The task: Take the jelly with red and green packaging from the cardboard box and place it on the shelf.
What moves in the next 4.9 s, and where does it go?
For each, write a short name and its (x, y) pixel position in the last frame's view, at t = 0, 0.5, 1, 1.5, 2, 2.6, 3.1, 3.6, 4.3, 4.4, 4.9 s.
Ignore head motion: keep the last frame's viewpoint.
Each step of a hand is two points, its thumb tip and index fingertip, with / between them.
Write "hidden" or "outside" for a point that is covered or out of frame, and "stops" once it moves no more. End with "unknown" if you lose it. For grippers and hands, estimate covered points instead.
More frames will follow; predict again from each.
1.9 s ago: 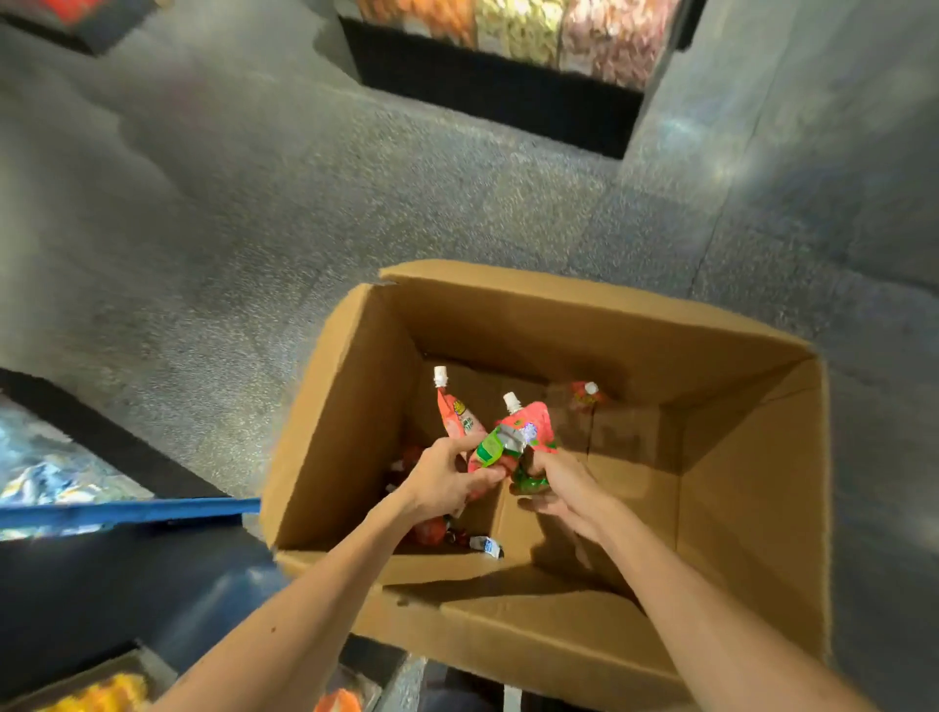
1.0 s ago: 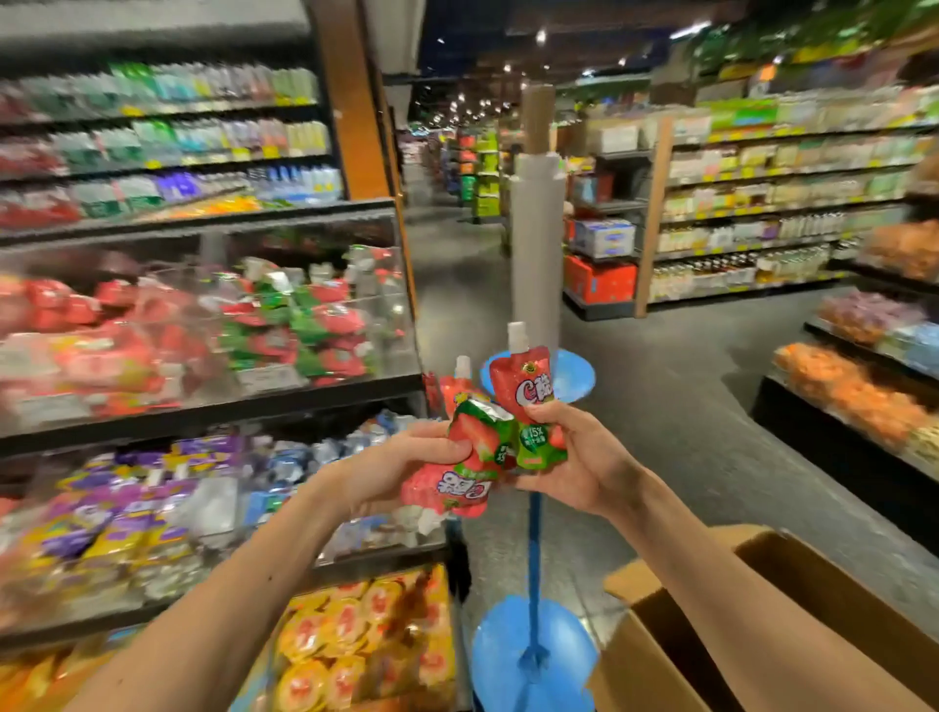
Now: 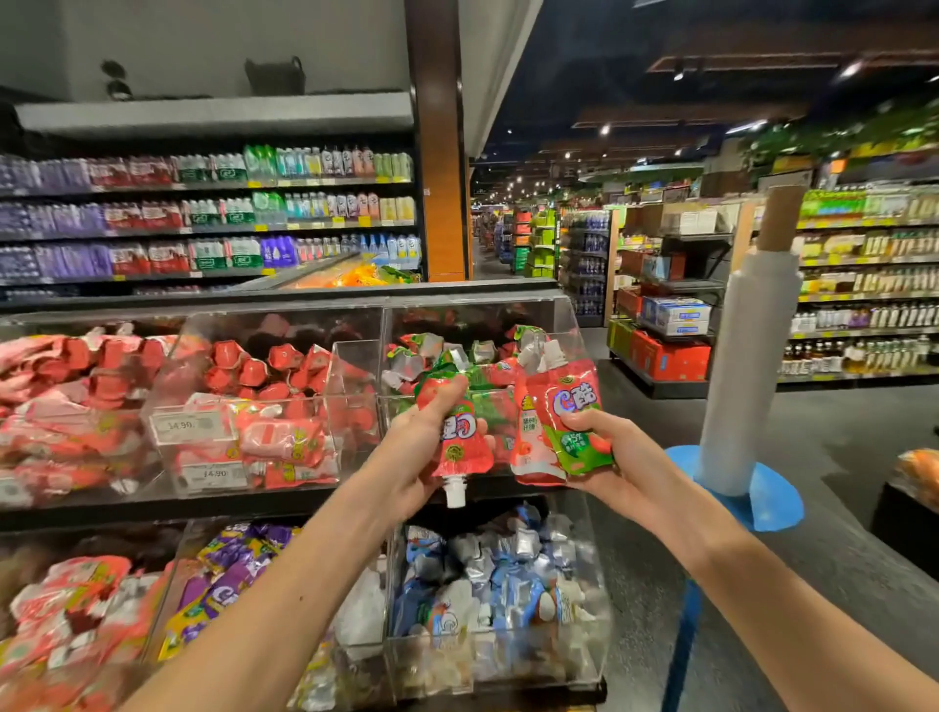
red and green jelly pouch: (455, 433) (484, 315) (505, 364) (517, 372) (502, 390) (489, 388) stops
red and green jelly pouch: (569, 415) (598, 327) (586, 331) (592, 330) (566, 326) (541, 321) (472, 327) (451, 333) hidden hidden hidden
red jelly pouch: (531, 433) (563, 344) (552, 346) (559, 348) (534, 346) (416, 298) (400, 314) (383, 321) (325, 384) (301, 403) (236, 380)
left hand: (472, 376)/(481, 404) (476, 292)/(456, 271) (499, 354)/(472, 353) (507, 375)/(530, 344) (500, 365)/(510, 356) (424, 309)/(407, 280) (407, 323)/(395, 300) (384, 332)/(374, 306) (321, 380)/(323, 376) (300, 394)/(301, 394) (222, 368)/(247, 363)
right hand: (561, 424)/(543, 415) (592, 331)/(573, 329) (574, 335)/(562, 334) (579, 335)/(571, 332) (554, 332)/(545, 330) (522, 326)/(532, 324) (489, 328)/(481, 307) (456, 335)/(460, 330) (312, 421)/(326, 388) (301, 426)/(305, 397) (241, 364)/(250, 354)

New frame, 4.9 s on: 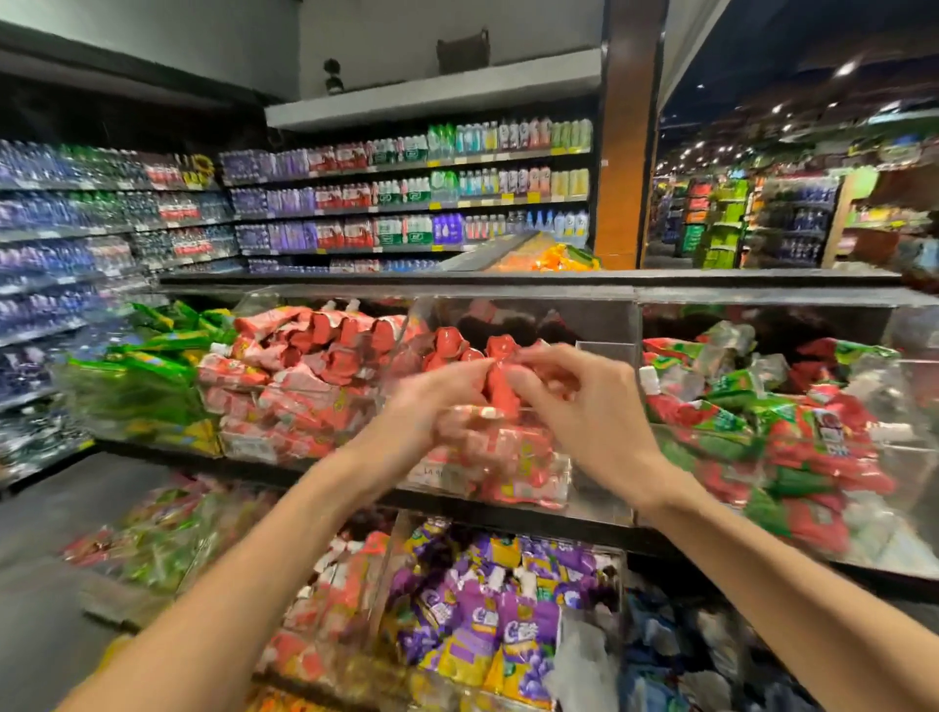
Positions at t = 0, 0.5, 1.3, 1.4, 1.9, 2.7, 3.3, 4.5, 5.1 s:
red jelly pouch: (499, 389) (457, 375) (484, 409) (484, 409) hidden hidden hidden hidden hidden
left hand: (490, 374)/(511, 369) (440, 377)/(460, 347) (451, 365)/(464, 360) (504, 361)/(516, 349) unknown
right hand: (508, 371)/(511, 357) (473, 358)/(474, 348) (482, 379)/(483, 369) (535, 405)/(544, 384) unknown

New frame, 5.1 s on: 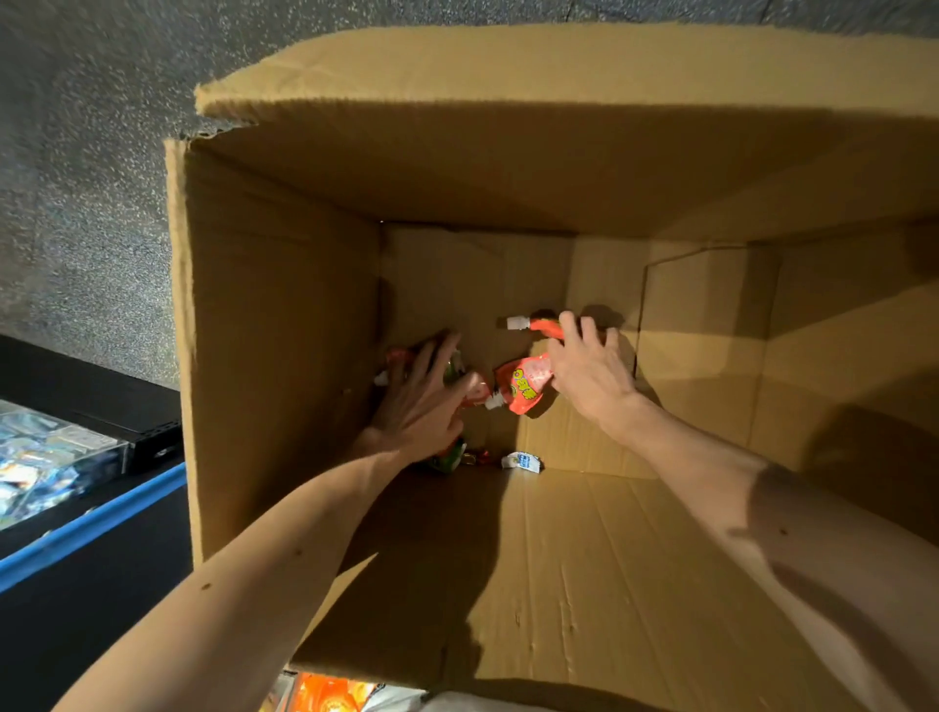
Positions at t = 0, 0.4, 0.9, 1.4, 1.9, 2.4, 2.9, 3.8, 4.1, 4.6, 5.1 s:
red and green jelly pouch: (418, 367) (425, 376) (446, 341) (465, 378) (509, 494) hidden hidden hidden hidden hidden hidden
red and green jelly pouch: (440, 452) (440, 452) (523, 387) (515, 347) hidden hidden hidden hidden hidden hidden hidden
red jelly pouch: (469, 388) (471, 408) (510, 337) (497, 302) (448, 356) hidden hidden hidden hidden hidden hidden
red jelly pouch: (546, 327) (549, 328) (598, 300) (634, 287) (656, 503) hidden hidden hidden hidden hidden hidden
red jelly pouch: (528, 380) (530, 385) (557, 345) (579, 309) (715, 335) hidden hidden hidden hidden hidden hidden
left hand: (456, 417)/(469, 375) (421, 442)/(493, 412) (512, 415)/(517, 325) (507, 345)/(502, 318) (549, 377)/(553, 306) unknown
right hand: (565, 375)/(560, 345) (577, 378)/(567, 347) (578, 352)/(600, 319) (581, 325)/(604, 335) (655, 357)/(595, 370) unknown

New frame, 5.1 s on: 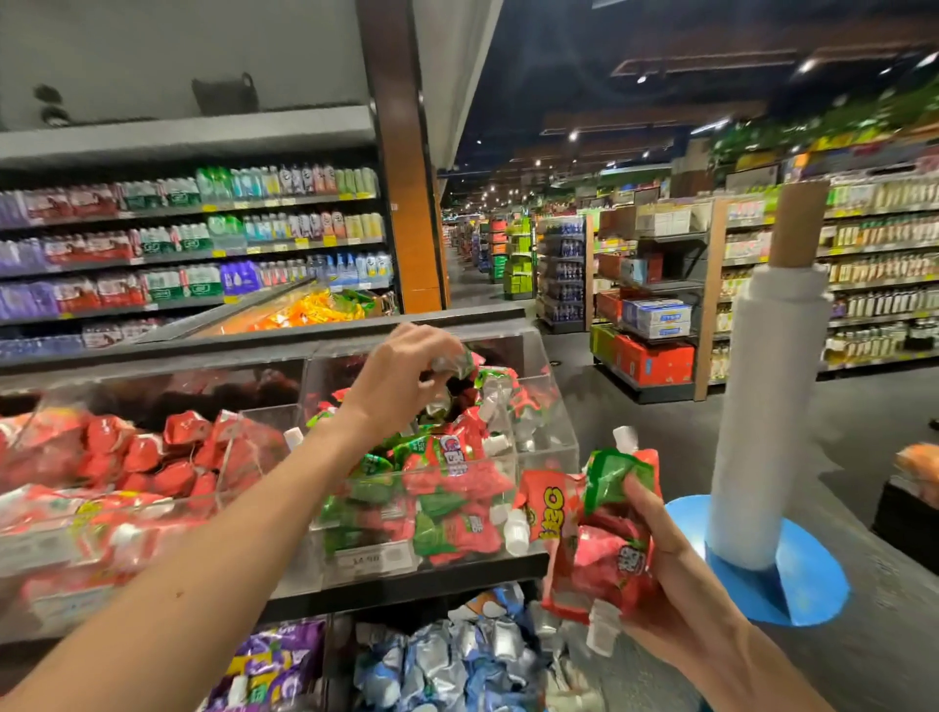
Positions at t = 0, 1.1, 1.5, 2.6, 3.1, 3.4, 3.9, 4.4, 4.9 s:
red and green jelly pouch: (452, 367) (443, 398) (443, 398) hidden hidden hidden hidden hidden hidden
red and green jelly pouch: (613, 531) (525, 510) (484, 473) (400, 388) (369, 412) (336, 439) hidden hidden hidden
red jelly pouch: (552, 506) (510, 546) (496, 559) (543, 500) (470, 516) (310, 581) outside (49, 450) (155, 486)
red jelly pouch: (572, 587) (532, 600) (519, 604) (555, 559) (479, 583) (323, 665) outside (150, 571) (70, 530)
red jelly pouch: (644, 473) (579, 475) (582, 513) (633, 478) (572, 490) (415, 523) (153, 592) (232, 507) (158, 469)
left hand: (442, 382)/(461, 363) (567, 564)/(543, 435) (520, 478)/(470, 427) (423, 376)/(381, 386) (420, 374)/(412, 395) (354, 612)/(361, 490) outside (57, 443)/(42, 437) (187, 486)/(183, 483)
right hand: (647, 522)/(558, 503) (532, 459)/(492, 472) (552, 465)/(495, 502) (585, 461)/(552, 458) (513, 474)/(481, 467) (345, 528)/(337, 527) (66, 648)/(62, 645) (181, 516)/(173, 517) (129, 484)/(114, 487)

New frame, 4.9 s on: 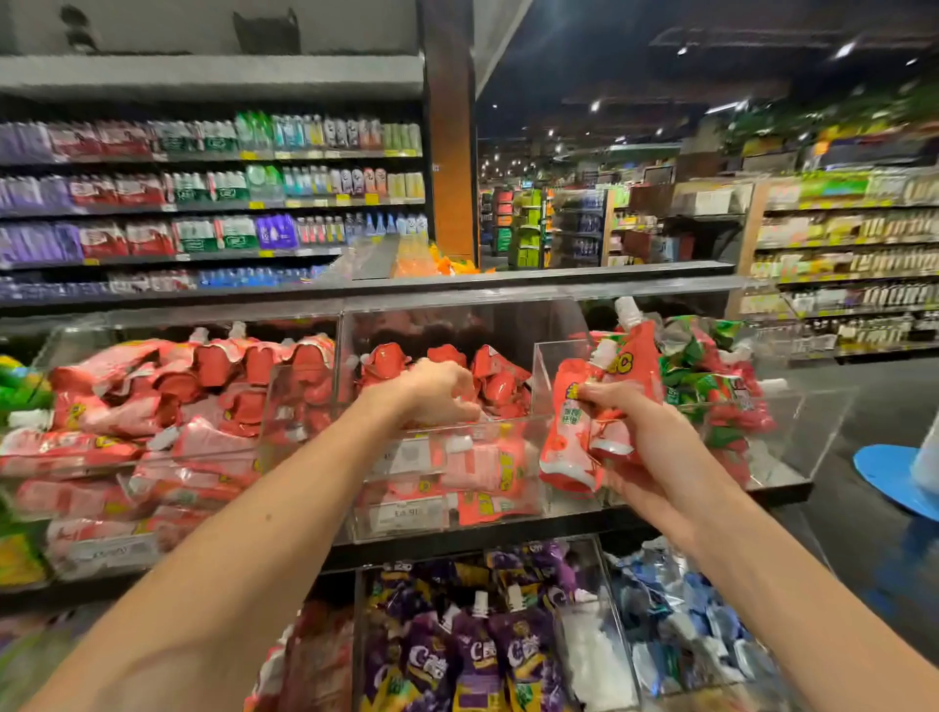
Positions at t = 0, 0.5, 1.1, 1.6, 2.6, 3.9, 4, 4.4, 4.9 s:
red jelly pouch: (572, 423) (551, 385) (489, 402) (477, 409) hidden hidden hidden hidden hidden
red jelly pouch: (631, 374) (598, 351) (576, 320) (545, 339) (417, 385) hidden hidden hidden hidden
left hand: (479, 411)/(466, 409) (514, 339)/(508, 380) (469, 405)/(473, 379) (497, 345)/(490, 354) (396, 377)/(405, 354) outside outside outside outside
right hand: (579, 390)/(574, 391) (557, 356)/(545, 355) (546, 313)/(535, 327) (527, 304)/(501, 319) (483, 379)/(465, 383) outside outside unknown

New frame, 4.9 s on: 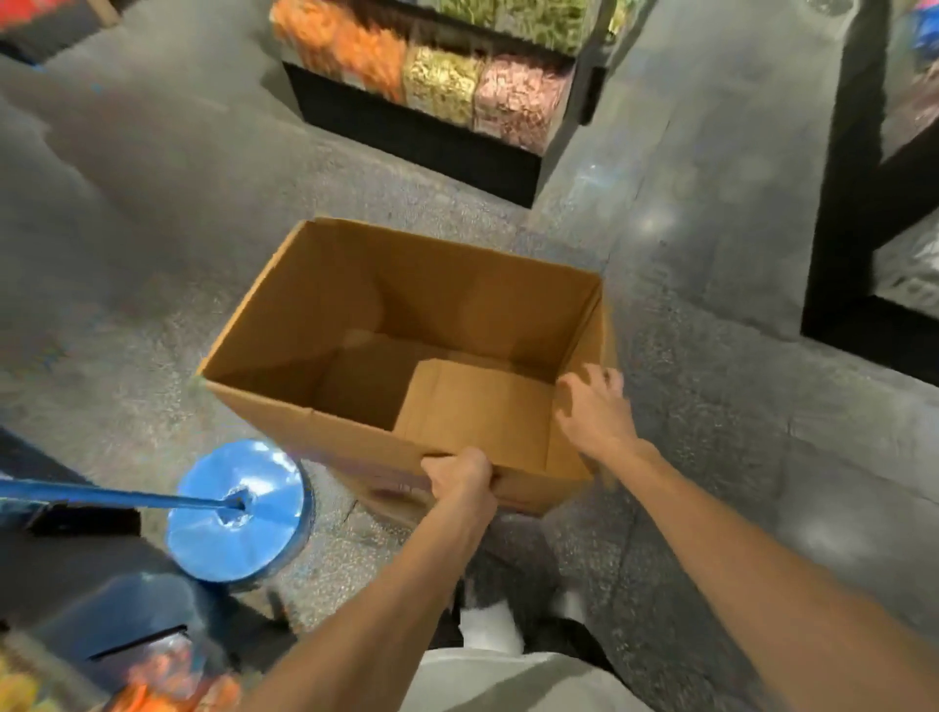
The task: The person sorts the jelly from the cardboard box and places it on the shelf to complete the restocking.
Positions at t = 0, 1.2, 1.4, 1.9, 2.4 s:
open cardboard box: (425, 367) (406, 128) (335, 137) (147, 138) (10, 217)
left hand: (474, 452)/(445, 454) (419, 171)/(394, 164) (303, 170)/(293, 185) (82, 131)/(61, 133) (21, 241)/(20, 260)
right hand: (562, 406)/(562, 376) (478, 72)/(482, 77) (369, 50)/(376, 56) (134, 54)/(153, 72) (68, 174)/(85, 170)

